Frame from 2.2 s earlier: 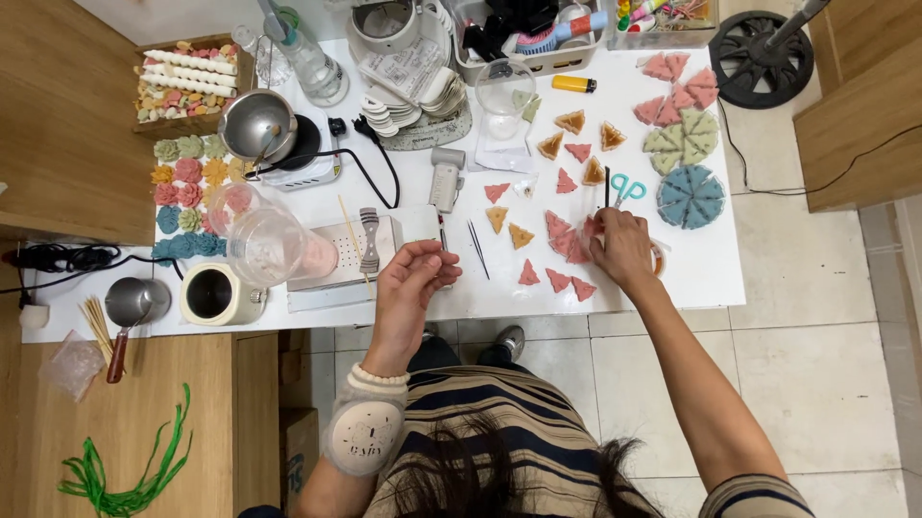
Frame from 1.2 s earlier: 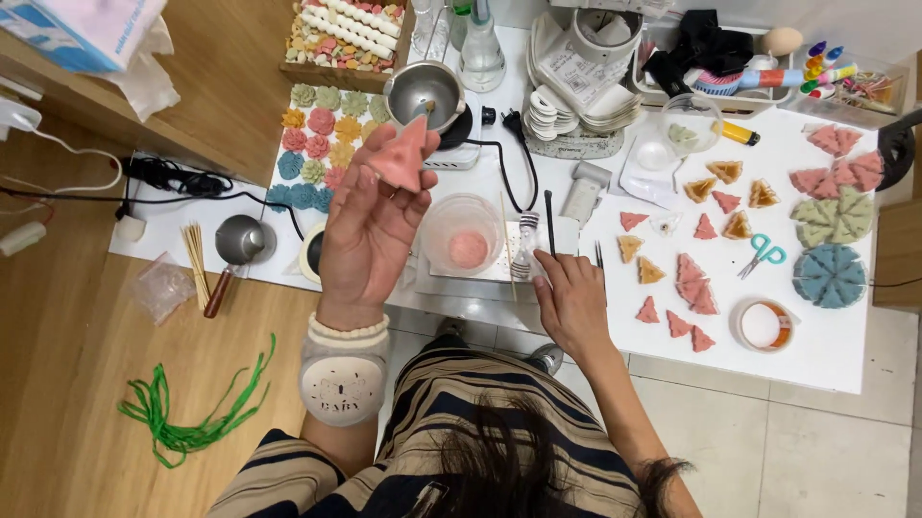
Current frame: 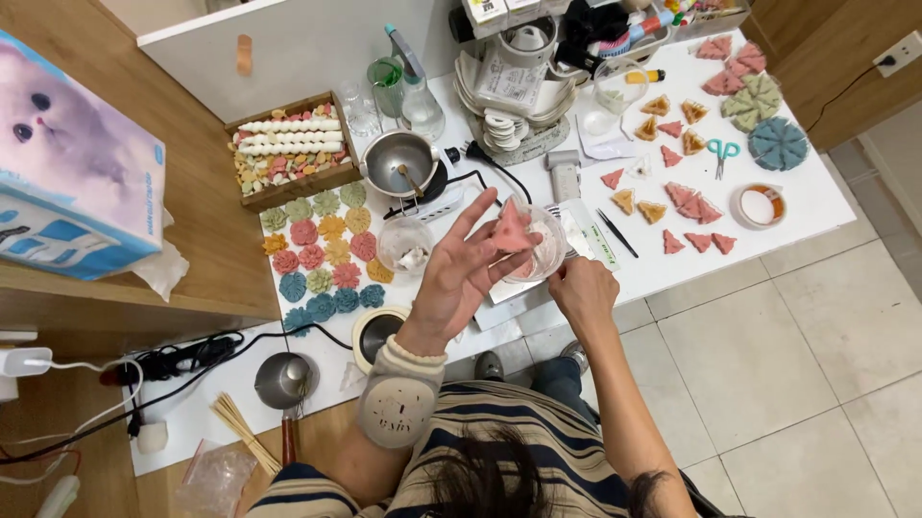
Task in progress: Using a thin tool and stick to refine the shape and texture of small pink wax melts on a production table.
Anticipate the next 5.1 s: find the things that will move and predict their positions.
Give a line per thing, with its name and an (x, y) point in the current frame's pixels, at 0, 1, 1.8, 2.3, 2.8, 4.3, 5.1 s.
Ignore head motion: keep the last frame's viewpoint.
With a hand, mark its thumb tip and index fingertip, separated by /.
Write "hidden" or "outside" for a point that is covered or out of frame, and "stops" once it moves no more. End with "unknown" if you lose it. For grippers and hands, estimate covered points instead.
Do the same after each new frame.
long wooden stick: hidden (661, 220) (648, 239) (650, 229) (650, 240) (663, 249) (660, 255)
left hand: (488, 247)/(493, 193) (494, 234)/(519, 209) (499, 233)/(521, 198) (496, 236)/(519, 197) (500, 246)/(516, 190) (507, 245)/(518, 186) (507, 245)/(502, 180)
right hand: (554, 274)/(561, 279) (581, 213)/(575, 213) (559, 215)/(552, 210) (560, 217)/(555, 219) (555, 217)/(553, 217) (564, 223)/(564, 223) (559, 225)/(560, 223)

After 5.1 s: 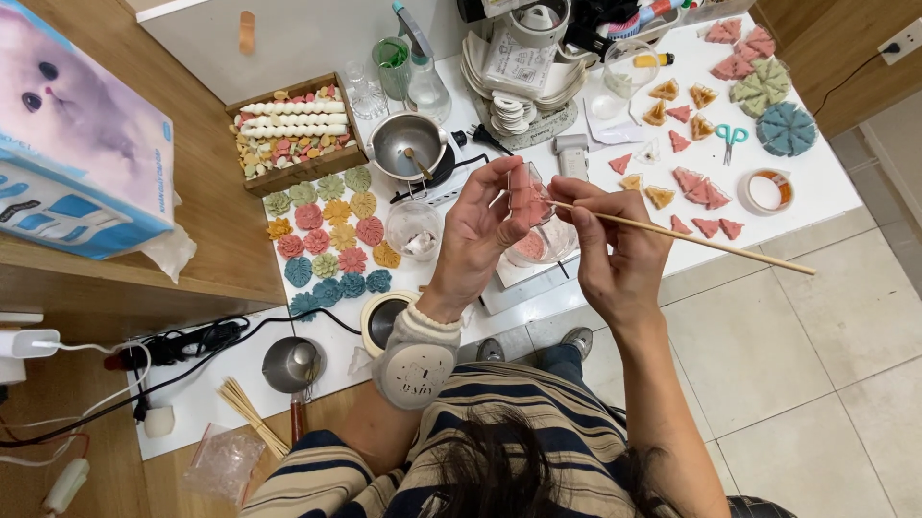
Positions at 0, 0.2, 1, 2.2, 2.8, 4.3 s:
pink triangular wax melt in clear wrap: (527, 199) (528, 197) (529, 206) (528, 212) (530, 211) (533, 219)
long wooden stick: (680, 236) (675, 240) (675, 229) (650, 237) (673, 230) (693, 236)
left hand: (523, 227)/(517, 162) (524, 226)/(517, 160) (535, 236)/(529, 180) (538, 237)/(524, 194) stops

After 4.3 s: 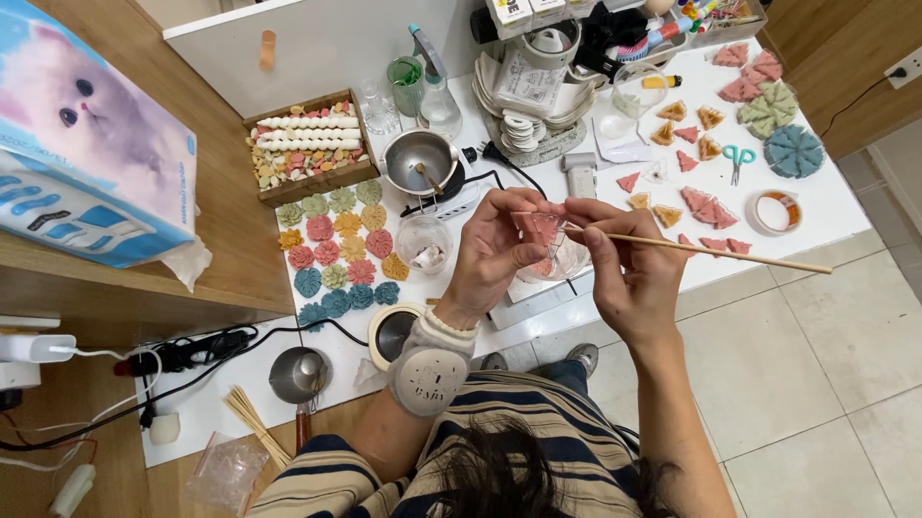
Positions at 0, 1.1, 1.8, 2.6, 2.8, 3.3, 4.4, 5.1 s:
pink triangular wax melt in clear wrap: (539, 230) (532, 227) (546, 237) (547, 238) (546, 237) (544, 239) (555, 235) (557, 238)
long wooden stick: (697, 249) (722, 249) (688, 262) (691, 256) (688, 257) (681, 243) (675, 247) (692, 247)
left hand: (542, 249)/(528, 210) (548, 246)/(520, 226) (567, 248)/(559, 205) (572, 246)/(559, 203) (571, 246)/(557, 202) (563, 244)/(556, 202) (573, 261)/(557, 214) (572, 262)/(561, 217)
right hand: (586, 228)/(588, 231) (605, 225)/(601, 225) (589, 227)/(590, 224) (591, 226)/(594, 227) (588, 227)/(591, 226) (587, 223)/(592, 229) (591, 211)/(589, 209) (591, 218)/(591, 218)

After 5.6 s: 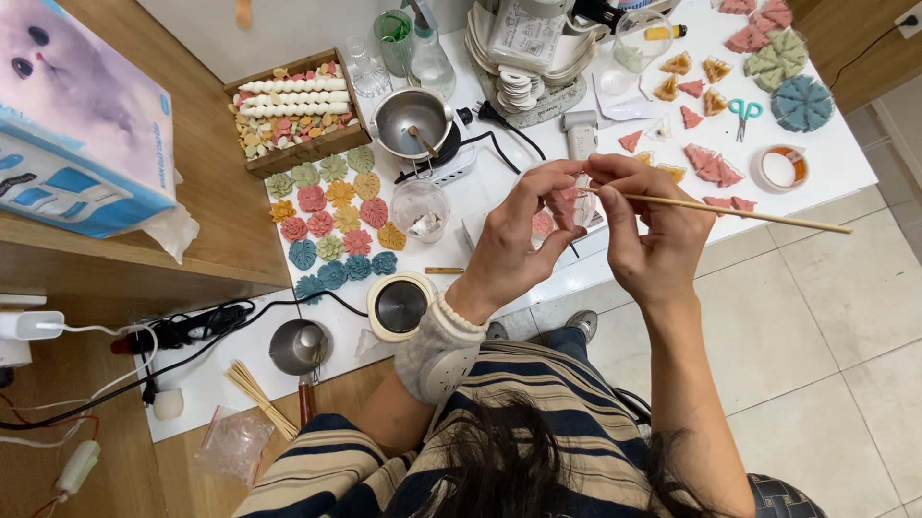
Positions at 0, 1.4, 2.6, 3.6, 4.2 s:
pink triangular wax melt in clear wrap: (565, 204) (566, 203) (554, 200) (554, 184) (560, 182)
long wooden stick: (716, 210) (714, 218) (708, 216) (691, 243) (715, 229)
left hand: (580, 231)/(570, 182) (581, 228)/(569, 175) (575, 226)/(557, 177) (577, 208)/(547, 166) (585, 216)/(548, 166)
right hand: (606, 183)/(606, 183) (605, 184)/(607, 188) (593, 197)/(599, 203) (589, 204)/(594, 207) (595, 198)/(599, 203)

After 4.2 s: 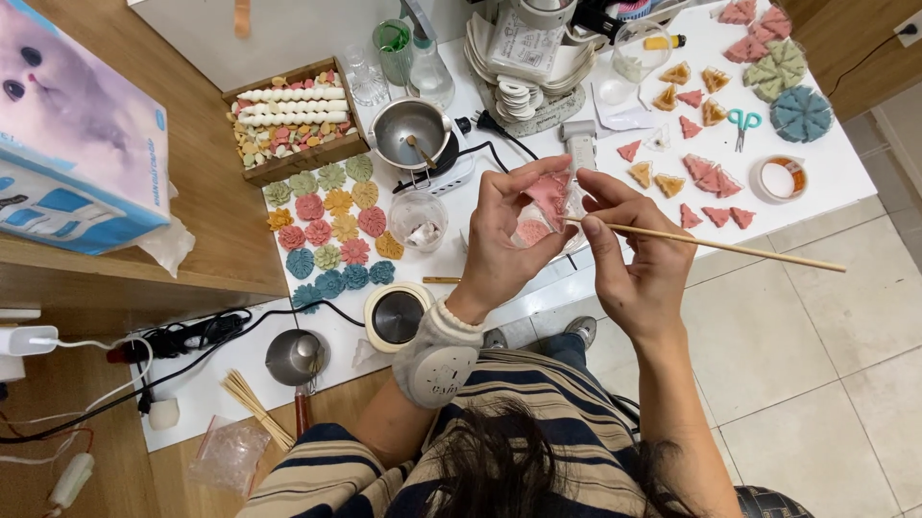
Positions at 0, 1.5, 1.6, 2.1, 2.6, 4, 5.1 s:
pink triangular wax melt in clear wrap: (549, 196) (572, 223) (572, 225) (571, 222) (538, 200) (565, 190) (577, 199)
long wooden stick: (705, 243) (709, 246) (710, 242) (706, 250) (733, 187) hidden hidden
left hand: (575, 228)/(536, 180) (576, 266)/(575, 192) (576, 269)/(576, 193) (576, 266)/(576, 193) (553, 243)/(533, 177) (583, 219)/(552, 156) (592, 233)/(542, 159)
right hand: (584, 212)/(588, 217) (593, 203)/(597, 199) (592, 202)/(595, 198) (594, 201)/(599, 196) (716, 191)/(714, 201) (640, 165)/(646, 182) (636, 147)/(645, 163)

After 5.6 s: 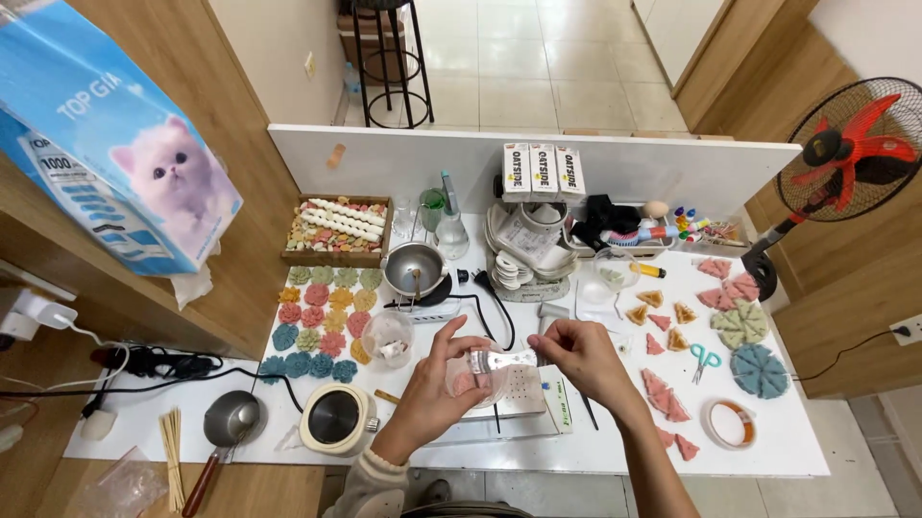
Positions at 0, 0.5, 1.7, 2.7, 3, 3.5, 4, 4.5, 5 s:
pink triangular wax melt in clear wrap: (481, 366) (481, 359) (477, 353) (481, 359) (487, 360) (469, 349) (466, 351) (470, 350) (475, 362)
grey striped plastic strip: (511, 358) (562, 339) (531, 402) hidden hidden hidden hidden hidden hidden
left hand: (488, 392)/(465, 315) (490, 389)/(460, 314) (489, 376)/(474, 337) (491, 394)/(480, 338) (481, 378)/(464, 338) (464, 358)/(459, 345) (459, 351)/(457, 344) (452, 352)/(459, 331) (464, 365)/(466, 337)
right hand: (532, 339)/(548, 360) (587, 329)/(592, 354) (537, 397)/(549, 414) (488, 358)/(486, 375) (493, 357)/(490, 364) (476, 356)/(480, 350) (467, 358)/(481, 355) (473, 366)/(488, 346) (494, 373)/(486, 343)

